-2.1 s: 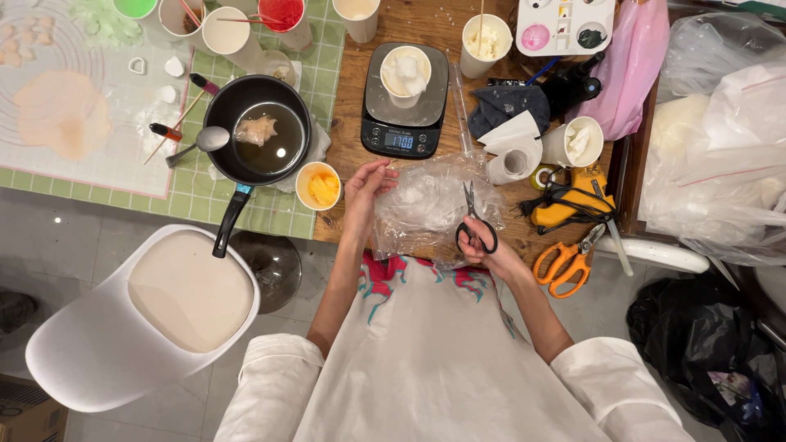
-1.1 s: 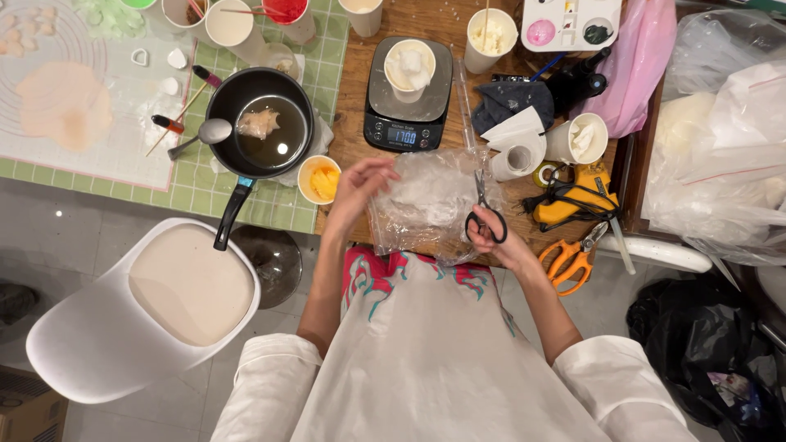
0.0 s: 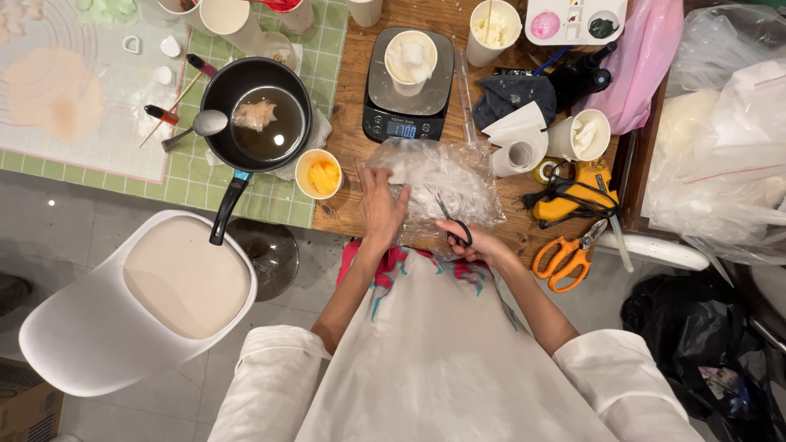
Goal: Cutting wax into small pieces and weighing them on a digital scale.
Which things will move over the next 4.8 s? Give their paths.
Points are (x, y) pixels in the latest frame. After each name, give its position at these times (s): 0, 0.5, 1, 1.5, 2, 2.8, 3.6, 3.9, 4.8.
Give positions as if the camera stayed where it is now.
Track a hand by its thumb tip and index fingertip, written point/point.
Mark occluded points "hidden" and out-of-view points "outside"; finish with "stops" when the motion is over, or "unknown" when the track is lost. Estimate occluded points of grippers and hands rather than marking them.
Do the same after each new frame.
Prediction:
black-handled scissors: (451, 223) (451, 226) (468, 226) (484, 252) (460, 201) (464, 202) (444, 212) stops
small white wax piece: hidden hidden (394, 192) (395, 193) (403, 204) (397, 172) (433, 176) (431, 182) (424, 180)
left hand: (408, 191)/(391, 175) (402, 185)/(387, 171) (382, 193)/(385, 191) (389, 194)/(388, 195) (393, 206)/(401, 202) (389, 176)/(396, 170) (427, 188)/(419, 171) (425, 195)/(421, 180) (421, 196)/(418, 182)
right hand: (438, 221)/(456, 241) (437, 222)/(456, 242) (454, 218)/(467, 239) (466, 256)/(490, 268) (451, 184)/(458, 216) (452, 199)/(461, 228) (424, 221)/(437, 217) (423, 221)/(440, 225) (426, 211)/(451, 235)

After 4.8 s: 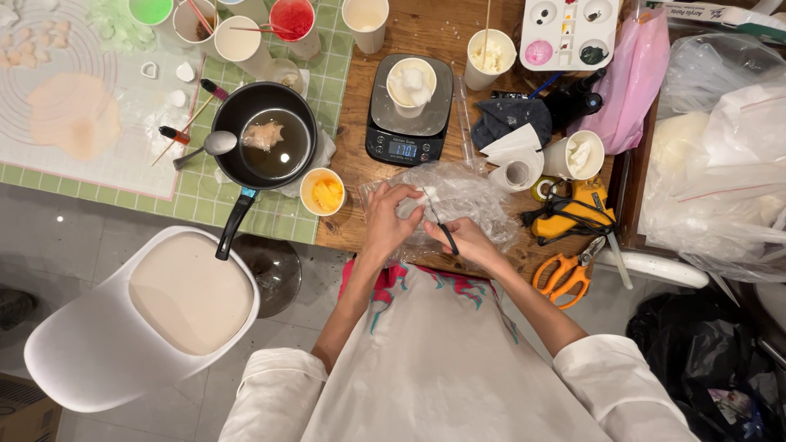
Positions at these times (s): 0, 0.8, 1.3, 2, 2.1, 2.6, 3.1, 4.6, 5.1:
black-handled scissors: (442, 227) (442, 226) (445, 221) (448, 223) (450, 224) (471, 200) (473, 211) hidden (437, 229)
small white wax piece: (426, 195) (426, 193) (427, 191) (427, 199) (428, 199) (411, 178) (425, 190) (382, 210) (382, 210)
left hand: (422, 211)/(420, 198) (421, 210)/(417, 197) (426, 208)/(421, 185) (428, 214)/(418, 195) (428, 215)/(419, 196) (405, 191)/(401, 175) (429, 196)/(421, 185) (537, 177)/(545, 173) (536, 163)/(560, 151)
right hand: (427, 226)/(452, 249) (425, 225)/(448, 246) (428, 226)/(453, 243) (426, 244)/(461, 237) (429, 246)/(464, 237) (466, 221)/(489, 209) (466, 226)/(482, 214) outside outside

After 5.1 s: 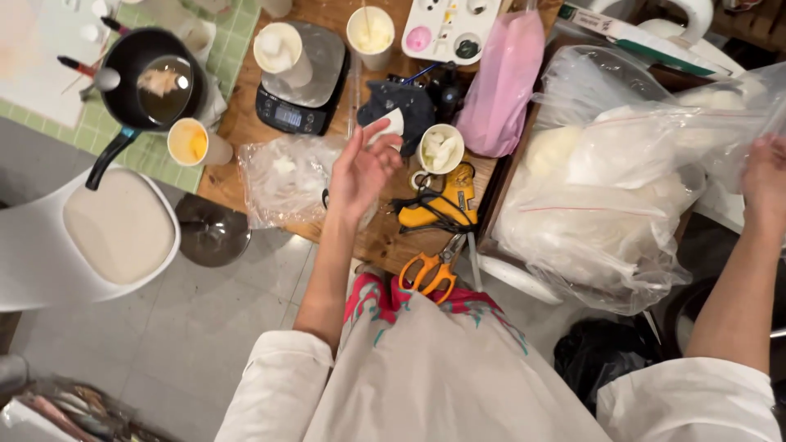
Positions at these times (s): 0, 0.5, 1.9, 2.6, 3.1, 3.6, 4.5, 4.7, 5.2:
zip bag with large white wax block: (727, 117) (709, 132) (698, 120) (724, 117) outside outside (606, 171) (631, 190) (596, 196)
left hand: (355, 129)/(387, 122) (390, 181)/(393, 133) (422, 155)/(419, 151) (425, 160)/(416, 155) (427, 165)/(418, 157) (447, 145)/(443, 132) (573, 167)/(569, 128) (660, 149)/(664, 103) (648, 133)/(630, 111)
right hand: (760, 141)/(764, 132) (768, 146)/(759, 135) (752, 135)/(753, 141) outside outside outside (631, 172)/(625, 174) (753, 123)/(732, 129) (650, 150)/(644, 156)

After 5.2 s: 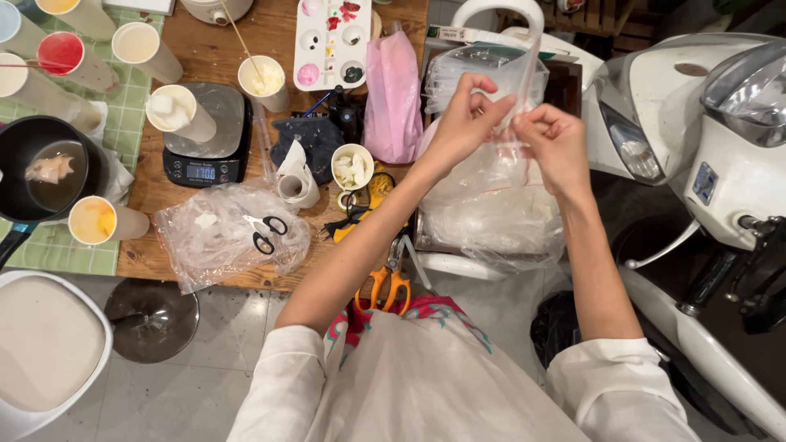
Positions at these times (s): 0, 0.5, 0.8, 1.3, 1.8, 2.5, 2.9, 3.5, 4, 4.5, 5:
zip bag with large white wax block: (491, 166) (491, 170) (486, 167) (485, 166) (480, 175) (506, 160) (481, 168) (480, 199) (478, 209) (474, 215) (471, 215)
left hand: (510, 104)/(493, 92) (517, 114)/(497, 97) (501, 110)/(491, 93) (501, 116)/(494, 89) (486, 112)/(470, 83) (479, 135)/(476, 104) (436, 148)/(434, 129) (403, 158)/(400, 153) (416, 146)/(417, 153) (400, 148)/(417, 163) (421, 164)/(424, 169)
right hand: (516, 117)/(514, 123) (502, 134)/(504, 144) (505, 129)/(493, 131) (499, 132)/(500, 144) (512, 129)/(513, 135) (602, 126)/(598, 138) (508, 159)/(507, 133) (481, 209)/(507, 174) (476, 231)/(507, 172) (477, 246)/(488, 193) (470, 251)/(492, 196)

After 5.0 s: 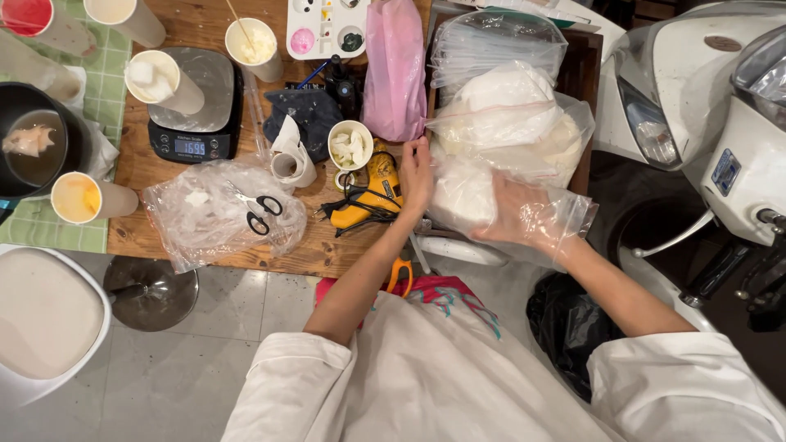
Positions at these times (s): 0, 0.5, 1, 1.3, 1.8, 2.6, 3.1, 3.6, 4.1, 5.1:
zip bag with large white wax block: (476, 196) (486, 209) (524, 188) (528, 205) (491, 202) (513, 167) (472, 162) (482, 176) (481, 177) (476, 173)
left hand: (424, 141)/(428, 145) (462, 106)/(470, 131) outside (470, 0)/outside outside (408, 93)/(395, 88) (430, 152)/(431, 124) (474, 152)/(485, 115) (464, 151)/(467, 113) (478, 141)/(474, 105)
right hand: (474, 235)/(500, 176) (495, 241)/(510, 178) (560, 221)/(556, 172) (564, 230)/(561, 191) (543, 228)/(531, 209) (548, 207)/(561, 147) (472, 202)/(498, 144) (490, 175)/(498, 149) (500, 151)/(498, 150) (480, 172)/(487, 149)

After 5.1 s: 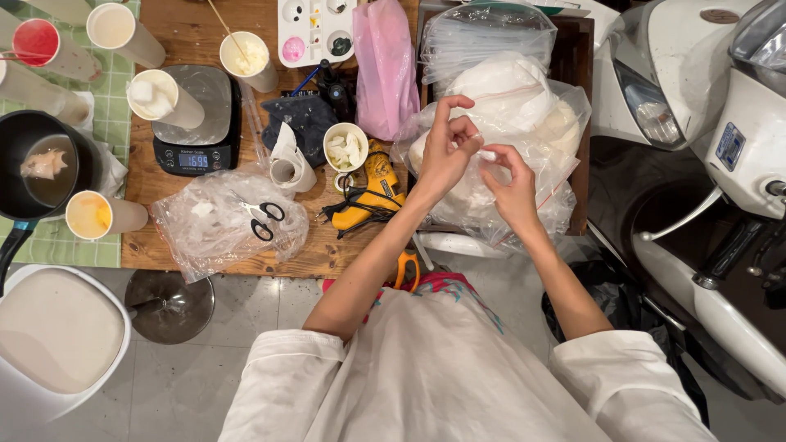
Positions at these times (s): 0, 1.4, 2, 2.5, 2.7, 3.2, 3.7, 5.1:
zip bag with large white wax block: (476, 174) (477, 180) (486, 179) (489, 173) (486, 180) (479, 181) (484, 187) (415, 218)
left hand: (476, 143)/(469, 107) (460, 148)/(470, 97) (470, 179)/(488, 171) (430, 164)/(483, 105) (426, 158)/(469, 98) (468, 187)/(473, 182) (422, 207)/(456, 146) (235, 210)/(212, 203)
right hand: (481, 172)/(487, 150) (518, 187)/(529, 179) (528, 213)/(515, 211) (472, 218)/(467, 185) (490, 224)/(494, 215) (515, 230)/(515, 219) (493, 254)/(511, 176) (350, 286)/(350, 279)

